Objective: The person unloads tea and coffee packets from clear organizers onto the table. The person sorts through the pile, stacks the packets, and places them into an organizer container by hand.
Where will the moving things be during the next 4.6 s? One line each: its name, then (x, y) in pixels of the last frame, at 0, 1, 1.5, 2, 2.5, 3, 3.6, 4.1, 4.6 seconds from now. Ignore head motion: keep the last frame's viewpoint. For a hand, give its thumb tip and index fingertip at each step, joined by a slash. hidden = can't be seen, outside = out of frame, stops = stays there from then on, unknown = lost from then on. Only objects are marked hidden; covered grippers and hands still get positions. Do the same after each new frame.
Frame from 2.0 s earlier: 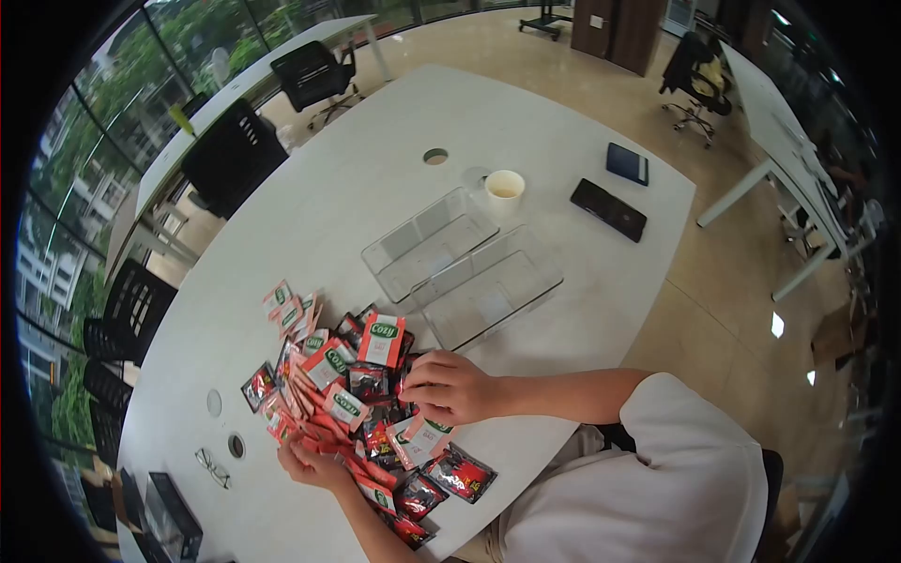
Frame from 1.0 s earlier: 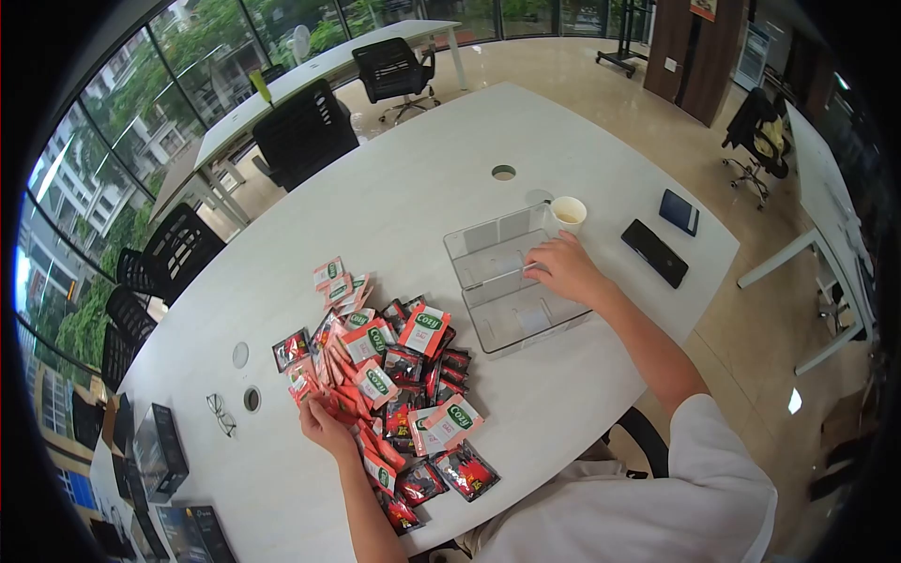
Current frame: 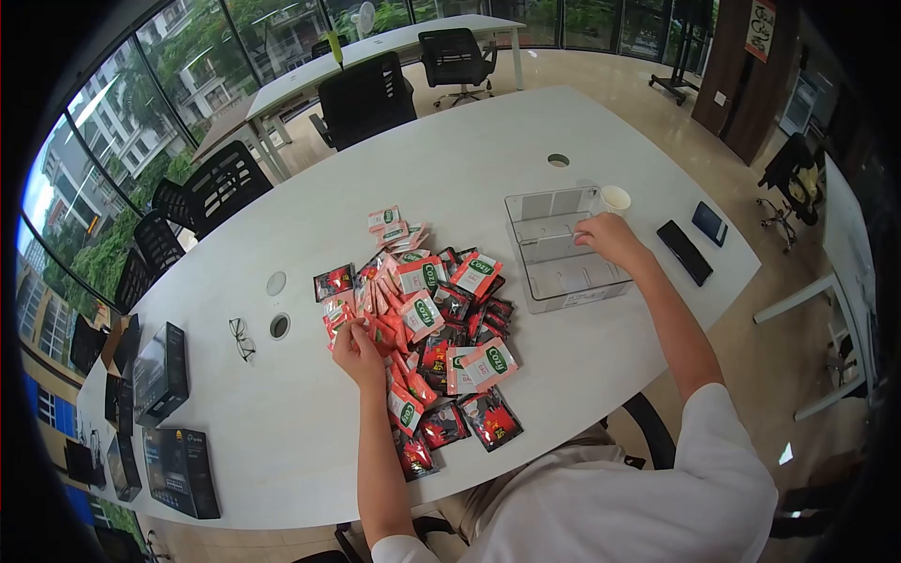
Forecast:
pile of pink tea and red-black coffee packets: (422, 338) (414, 336) (421, 332) (427, 330) (425, 321) (412, 319) (405, 328) (405, 328) (428, 327)
left hand: (354, 326)/(362, 321) (390, 345)/(347, 313) (397, 299)/(352, 278) (435, 345)/(394, 282) (443, 334)/(418, 277) (425, 318)/(380, 243) (341, 334)/(318, 305) (277, 400)/(245, 410) (376, 382)/(352, 351)
right hand: (578, 242)/(580, 236) (478, 415)/(451, 385) (497, 374)/(512, 316) (455, 348)/(472, 300) (455, 312)/(457, 283) (445, 275)/(424, 250) (449, 407)/(423, 391) (463, 490)/(435, 473) (451, 438)/(432, 414)

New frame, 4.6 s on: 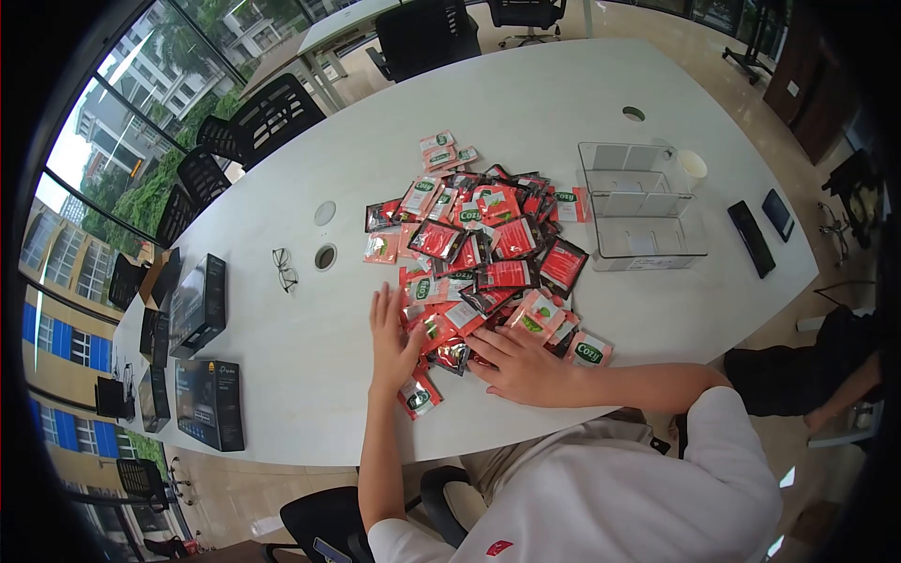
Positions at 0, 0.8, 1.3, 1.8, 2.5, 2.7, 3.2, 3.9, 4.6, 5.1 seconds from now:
pile of pink tea and red-black coffee packets: (486, 272) (488, 256) (477, 243) (484, 241) (480, 248) (474, 253) (488, 252) (459, 272) (486, 251) (467, 268)
left hand: (421, 324)/(400, 288) (483, 358)/(451, 283) (490, 331)/(474, 286) (479, 269)/(431, 196) (423, 253)/(406, 234) (405, 248)/(405, 247) (383, 244)/(388, 241) (382, 244)/(388, 241) (393, 241)/(366, 226) (392, 241)/(393, 239)
right hand: (492, 393)/(476, 365) (538, 365)/(528, 300) (506, 334)/(495, 300) (510, 249)/(501, 197) (500, 193)/(501, 172) (460, 165)/(462, 146) (434, 178)/(420, 147) (429, 196)/(434, 174) (490, 153)/(498, 130) (423, 185)/(443, 203)

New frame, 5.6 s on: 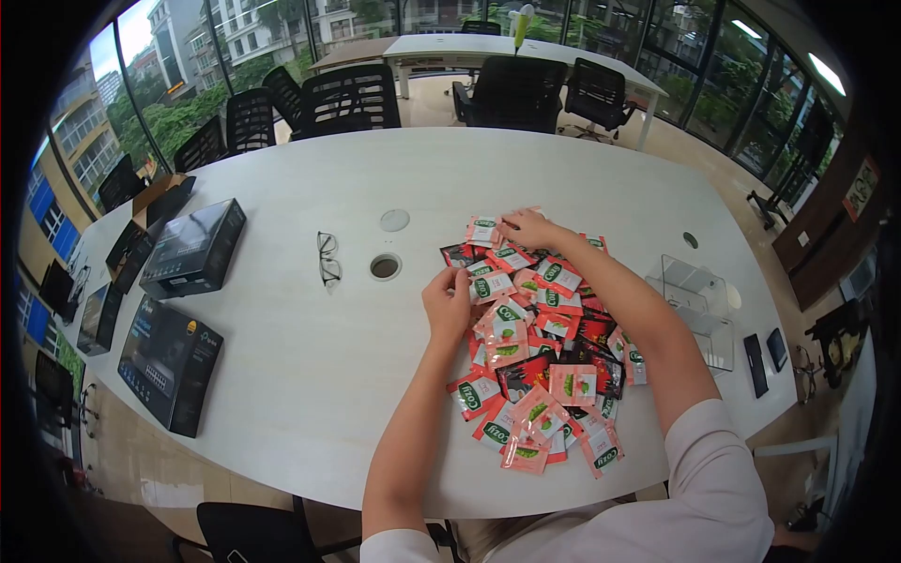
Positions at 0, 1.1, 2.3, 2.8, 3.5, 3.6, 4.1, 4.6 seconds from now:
pile of pink tea and red-black coffee packets: (541, 342) (572, 338) (606, 325) (665, 307) (670, 329) (624, 335) (581, 332) (583, 336)
left hand: (462, 273)/(467, 275) (477, 277)/(457, 251) (551, 289)/(535, 269) (604, 229)/(590, 215) (461, 278)/(446, 274) (448, 300)/(424, 296) (487, 335)/(474, 316) (562, 412)/(522, 364)
right hand: (497, 227)/(501, 223) (680, 392)/(672, 370) (579, 320)/(582, 289) (619, 272)/(629, 233) (649, 380)/(646, 348) (565, 482)/(554, 464) (573, 408)/(556, 391) (653, 439)/(650, 397)

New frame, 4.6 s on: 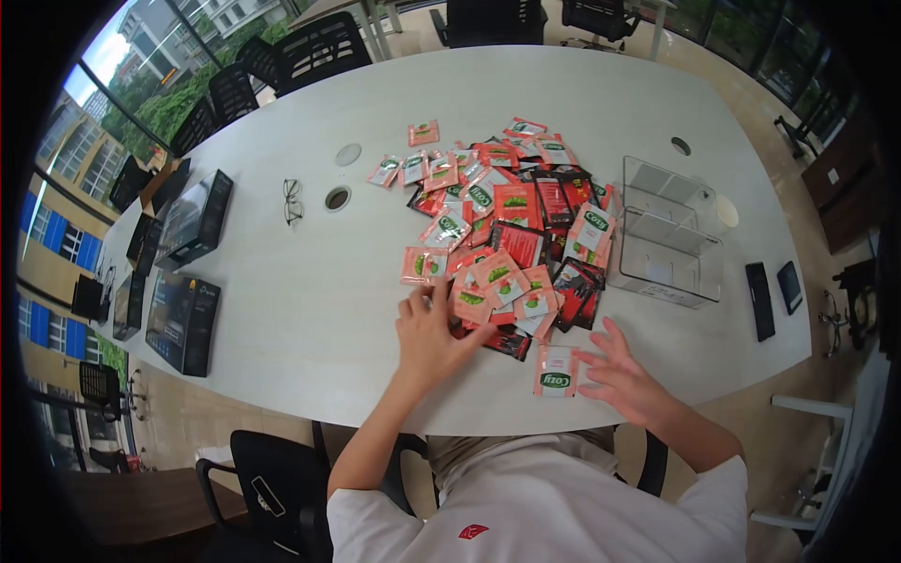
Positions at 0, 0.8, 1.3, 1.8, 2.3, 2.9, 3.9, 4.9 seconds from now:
pile of pink tea and red-black coffee packets: (510, 246) (518, 235) (520, 241) (510, 223) (498, 228) (493, 241) (502, 246) (491, 196)
left hand: (487, 329)/(442, 277) (545, 251)/(502, 196) (475, 265)/(424, 207) (394, 184)/(362, 171) (390, 174)/(408, 173) (407, 176)/(400, 154) (499, 238)/(474, 168) (476, 172)/(451, 96)
right hand: (589, 372)/(604, 321) (541, 245)/(535, 209) (576, 257)/(583, 189) (514, 334)/(496, 307) (524, 154)/(533, 124) (457, 184)/(461, 162) (503, 201)/(534, 168) (498, 157)/(534, 71)

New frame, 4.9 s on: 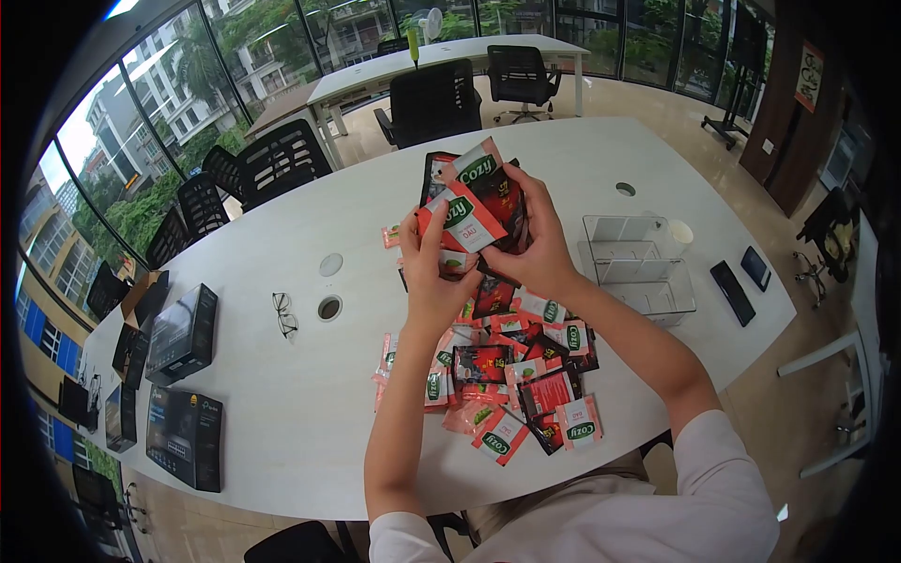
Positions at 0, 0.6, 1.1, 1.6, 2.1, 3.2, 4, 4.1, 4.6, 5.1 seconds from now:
pile of pink tea and red-black coffee packets: (486, 281) (482, 286) (497, 325) (489, 330) (481, 331) (488, 333) (487, 333) (489, 339) (475, 345) (486, 345)
left hand: (467, 263)/(440, 200) (485, 259)/(443, 194) (477, 294)/(456, 251) (406, 276)/(377, 265) (400, 279)/(415, 282) (354, 279)/(347, 270) (414, 296)/(398, 272) (414, 298)/(400, 272) (405, 292)/(395, 272) (405, 288)/(367, 288)
right hand: (486, 246)/(504, 167) (486, 252)/(511, 180) (521, 247)/(527, 213) (579, 473)/(551, 423) (532, 430)/(510, 389) (406, 272)/(395, 251) (468, 230)/(470, 209) (460, 233)/(461, 212) (464, 248)/(460, 251) (507, 254)/(537, 230)

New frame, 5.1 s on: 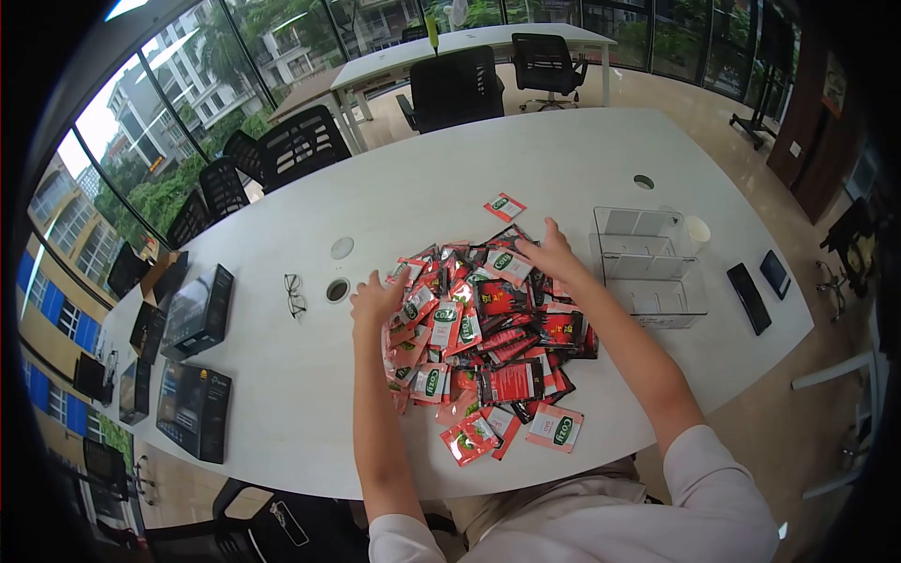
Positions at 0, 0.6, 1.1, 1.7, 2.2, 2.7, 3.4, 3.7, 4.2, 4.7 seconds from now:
pile of pink tea and red-black coffee packets: (486, 335) (490, 331) (484, 324) (480, 325) (472, 339) (472, 339) (472, 339) (490, 330) (499, 322) (521, 310)
left hand: (409, 273)/(375, 272) (484, 308)/(452, 250) (489, 291)/(458, 221) (477, 295)/(453, 211) (478, 306)/(443, 212) (484, 295)/(418, 205) (424, 314)/(386, 260) (430, 402)/(388, 334) (429, 361)/(420, 330) (484, 314)/(476, 285)
right hand: (512, 243)/(547, 220) (491, 260)/(514, 230) (476, 253)/(475, 226) (490, 226)/(491, 202) (513, 212)/(509, 194) (520, 210)/(515, 191) (548, 366)/(529, 333) (558, 468)/(525, 449) (530, 438)/(502, 421) (529, 430)/(509, 411)

